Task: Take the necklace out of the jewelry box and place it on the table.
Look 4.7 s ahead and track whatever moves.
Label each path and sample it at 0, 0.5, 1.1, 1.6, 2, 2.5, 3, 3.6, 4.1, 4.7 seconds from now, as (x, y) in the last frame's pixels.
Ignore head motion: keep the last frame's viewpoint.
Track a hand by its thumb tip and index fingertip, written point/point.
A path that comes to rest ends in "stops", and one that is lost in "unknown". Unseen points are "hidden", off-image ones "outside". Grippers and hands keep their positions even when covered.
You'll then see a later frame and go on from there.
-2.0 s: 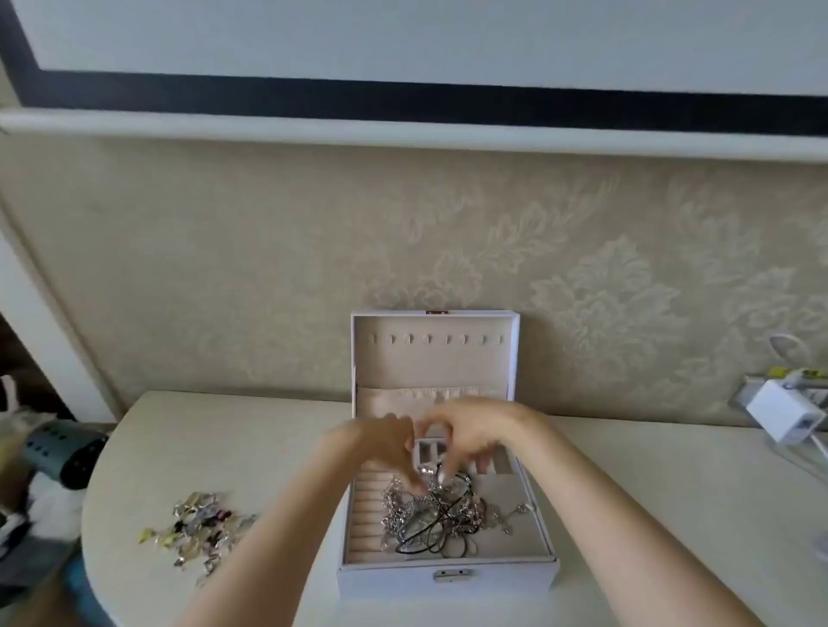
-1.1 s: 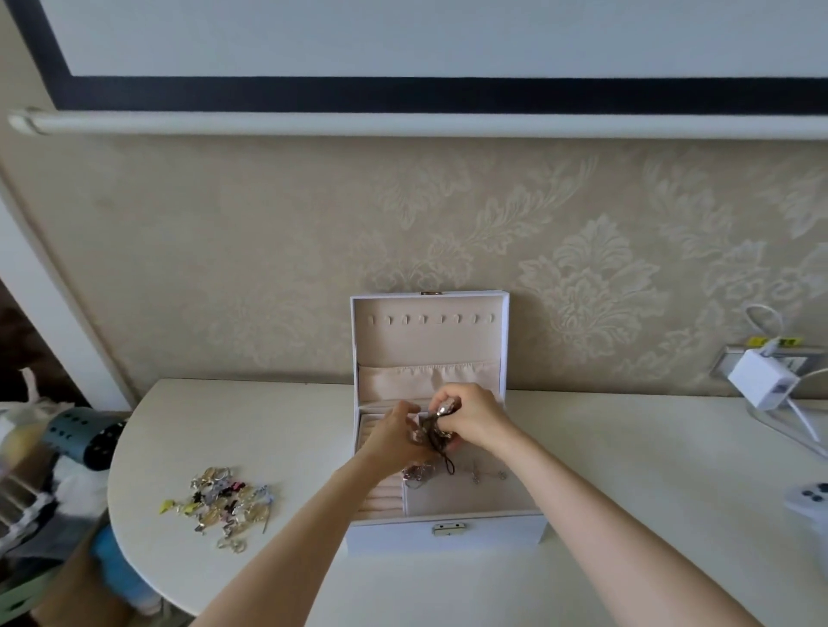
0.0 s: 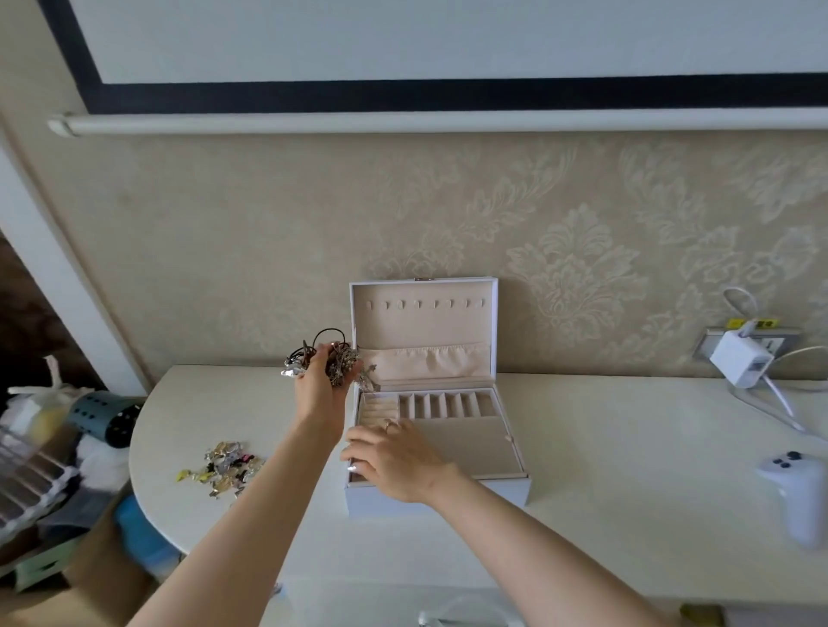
white jewelry box: (432, 407) (507, 393) (585, 382) stops
tangled bunch of necklaces: (326, 363) (352, 400) (398, 455) (394, 443) (393, 450) (393, 463) (395, 467) (389, 475) (382, 479) (382, 479)
silver cross necklace: hidden hidden hidden hidden hidden hidden (427, 447) (436, 432) (428, 398) (421, 380)
left hand: (330, 345)/(339, 346) (357, 387)/(368, 389) (408, 442)/(408, 427) (387, 464)/(382, 453) (382, 473)/(385, 455) (381, 490)/(371, 493) (373, 477)/(375, 446) (381, 500)/(376, 441) (388, 498)/(358, 485) (418, 385)/(434, 393)
right hand: (355, 462)/(350, 457) (425, 433)/(426, 432) (471, 411)/(457, 404) (414, 457)/(407, 453) (415, 447)/(394, 427) (448, 476)/(451, 470) (432, 450)/(433, 439) (447, 445)/(453, 424) (442, 387)/(437, 394) (437, 364)/(437, 368)

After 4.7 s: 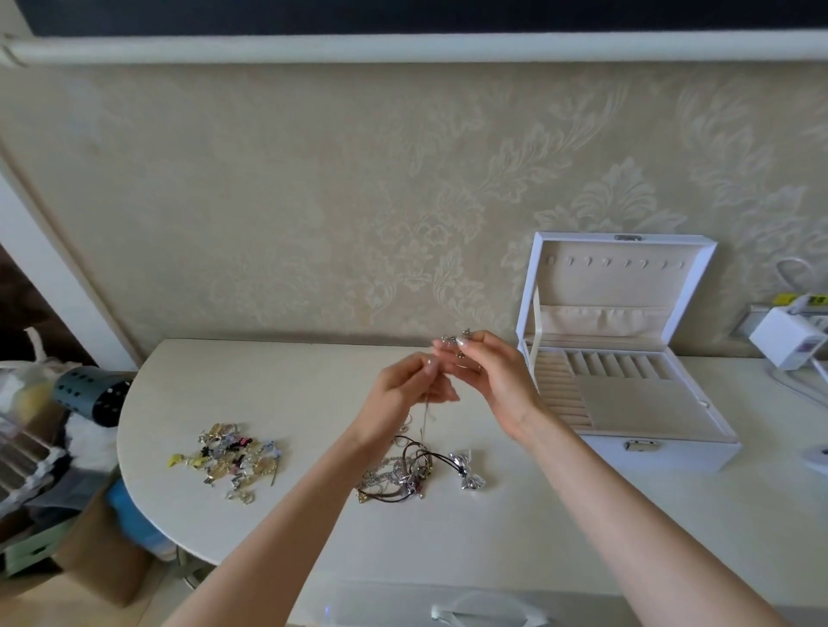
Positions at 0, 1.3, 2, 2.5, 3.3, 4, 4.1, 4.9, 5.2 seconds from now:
silver cross necklace: (440, 363) (417, 376) (408, 352) (405, 361) stops
left hand: (434, 367)/(452, 377) (380, 349)/(394, 365) (346, 353)/(349, 356) (373, 407)/(355, 406) (375, 431)/(365, 434) (386, 440)/(376, 427) (376, 428)/(373, 426) (368, 410)/(362, 426) (372, 412)/(370, 427)
right hand: (456, 344)/(456, 348) (445, 384)/(440, 379) (476, 361)/(470, 359) (419, 411)/(415, 412) (396, 442)/(388, 433) (383, 425)/(381, 413) (386, 421)/(386, 411) (359, 438)/(377, 427) (380, 429)/(383, 425)

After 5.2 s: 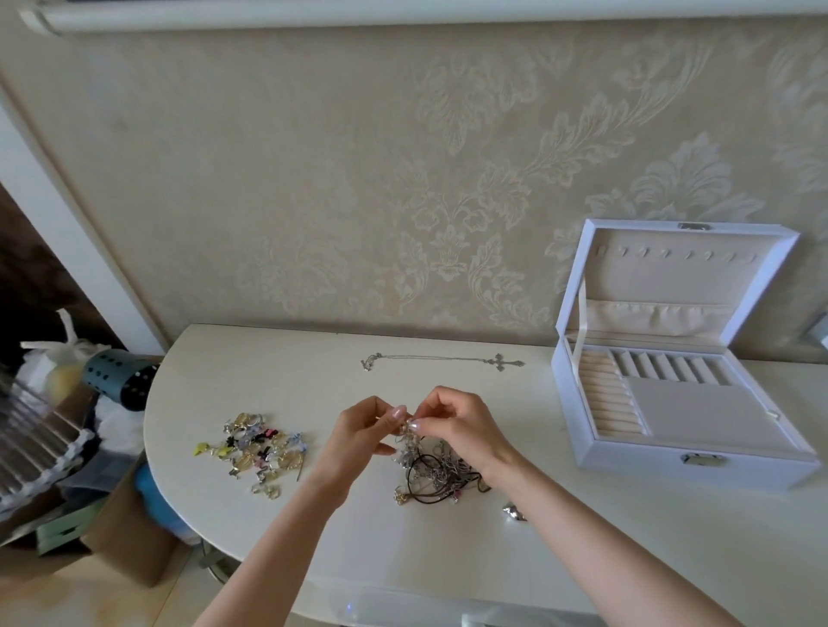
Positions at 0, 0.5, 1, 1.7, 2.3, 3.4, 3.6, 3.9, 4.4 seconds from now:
gold beaded bracelet: hidden (414, 419) (445, 412) (442, 404) (434, 398) (443, 366) (438, 373) stops
left hand: (404, 409)/(401, 425) (399, 395)/(392, 420) (409, 434)/(408, 434) (435, 423)/(424, 421) (440, 370)/(438, 375) (389, 362)/(389, 362) (387, 365)/(383, 365) (403, 388)/(394, 384) (435, 525)/(421, 482)
right hand: (412, 428)/(416, 424) (430, 426)/(426, 407) (450, 396)/(443, 380) (439, 398)/(433, 374) (436, 429)/(416, 404) (502, 366)/(493, 362) (494, 374)/(487, 374) (475, 405)/(469, 398) (477, 498)/(477, 486)

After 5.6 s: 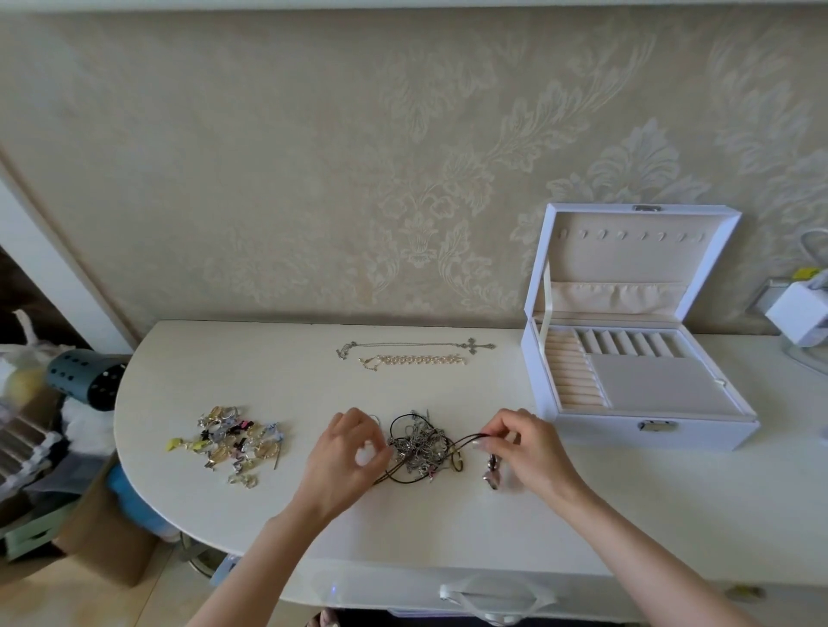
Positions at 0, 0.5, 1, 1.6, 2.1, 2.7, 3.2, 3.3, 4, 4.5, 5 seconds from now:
black cord necklace with silver bow: (462, 443) (453, 384) (479, 443) (472, 470) stops
left hand: (391, 449)/(384, 457) (446, 421)/(452, 429) (428, 444)/(433, 447) (433, 474)/(428, 414) (386, 432)/(379, 409) (407, 448)/(400, 429) (379, 424)/(375, 424) (380, 418)/(375, 419) (374, 436)/(373, 429) (430, 411)/(427, 410) (423, 386)/(419, 390)
right hand: (476, 444)/(483, 447) (469, 362)/(463, 372) (467, 405)/(484, 428) (444, 450)/(450, 439) (456, 428)/(458, 418) (445, 430)/(436, 425) (441, 430)/(425, 419) (413, 441)/(411, 428) (444, 417)/(451, 414) (442, 381)/(449, 384) (428, 393)/(421, 356)

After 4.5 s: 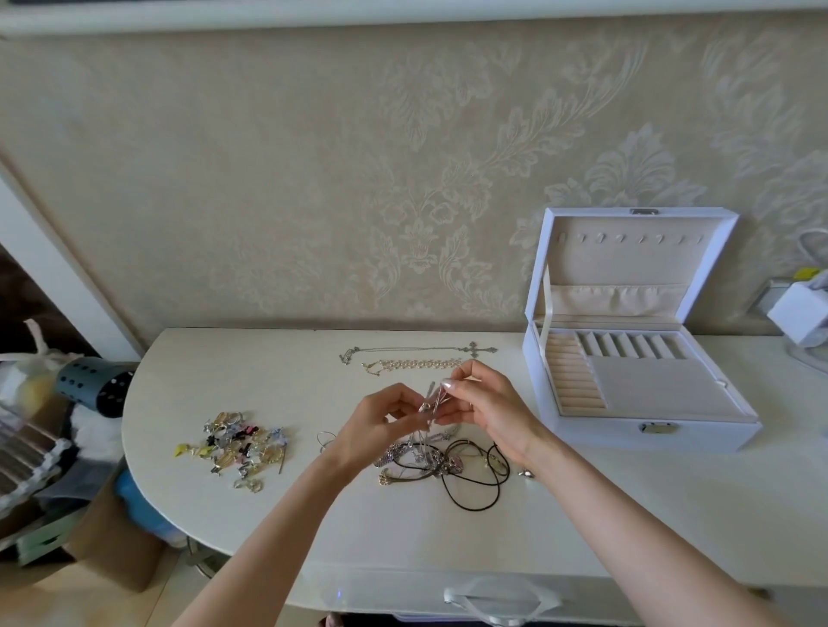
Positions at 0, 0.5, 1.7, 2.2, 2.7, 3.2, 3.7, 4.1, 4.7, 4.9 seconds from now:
thin silver pendant necklace: (433, 403) (426, 394) (449, 379) (444, 365) (423, 375) (418, 376) (407, 381) stops
silver necklace with pink charm: hidden hidden hidden hidden hidden hidden hidden hidden (463, 408) (449, 392)
left hand: (432, 415)/(429, 414) (425, 390)/(421, 394) (434, 374)/(441, 388) (411, 326)/(423, 336) (350, 349)/(357, 357) (344, 377)/(348, 374) (416, 425)/(409, 425) (424, 474)/(427, 454) (437, 492)/(413, 448) (435, 488)/(410, 451)
right hand: (444, 385)/(450, 388) (429, 397)/(422, 360) (478, 362)/(485, 359) (476, 386)/(483, 386) (488, 379)/(490, 365) (498, 373)/(493, 368) (447, 448)/(440, 449) (448, 466)/(448, 458) (466, 394)/(477, 394) (461, 386)/(473, 382)

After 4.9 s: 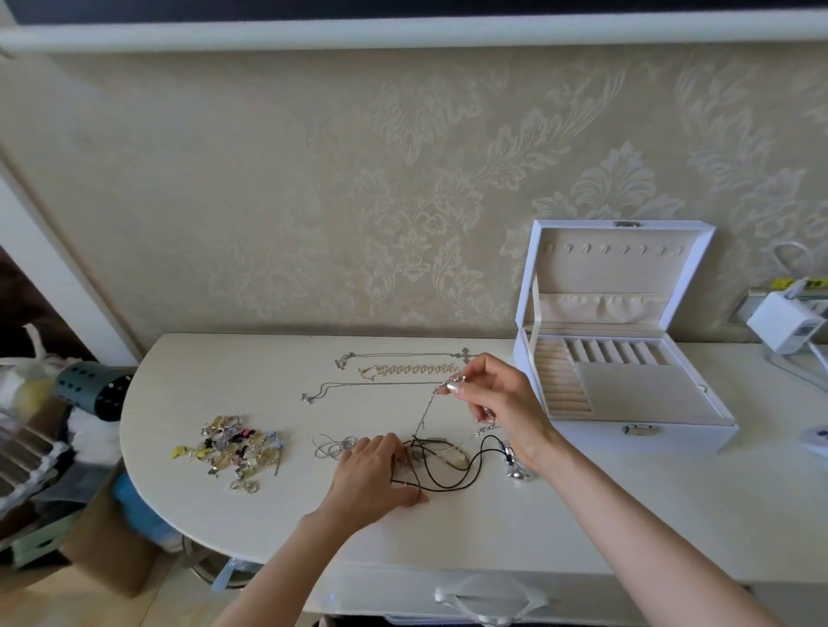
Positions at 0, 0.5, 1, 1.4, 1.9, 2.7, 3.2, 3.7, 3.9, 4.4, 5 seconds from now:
tangled bunch of necklaces: (422, 459) (422, 459) (422, 459) (422, 459) (422, 459) (422, 459) (422, 459) (416, 484) (420, 480) (413, 473) (415, 469)
silver necklace with pink charm: (440, 394) (429, 387) (438, 345) (441, 348) (425, 361) (413, 395) stops
black cord necklace with silver bow: (462, 469) (462, 469) (462, 469) (462, 469) (462, 469) (462, 469) (462, 469) (449, 492) stops
thin silver chain: hidden hidden hidden hidden hidden hidden hidden hidden hidden (446, 462) (472, 414)
left hand: (427, 489)/(403, 453) (446, 423)/(438, 403) (424, 412)/(437, 422) (417, 384)/(443, 388) (355, 380)/(367, 384) (350, 390)/(346, 387) (408, 479)/(405, 472) (402, 486)/(398, 471) (428, 507)/(415, 484) (393, 490)/(404, 475) (383, 494)/(396, 496)
right hand: (451, 389)/(463, 386) (424, 363)/(429, 368) (459, 307)/(452, 320) (460, 316)/(444, 324) (477, 343)/(475, 342) (473, 392)/(465, 393) (454, 460)/(453, 445) (466, 457)/(457, 457) (442, 471)/(431, 461) (457, 454)/(464, 453) (492, 384)/(488, 376)

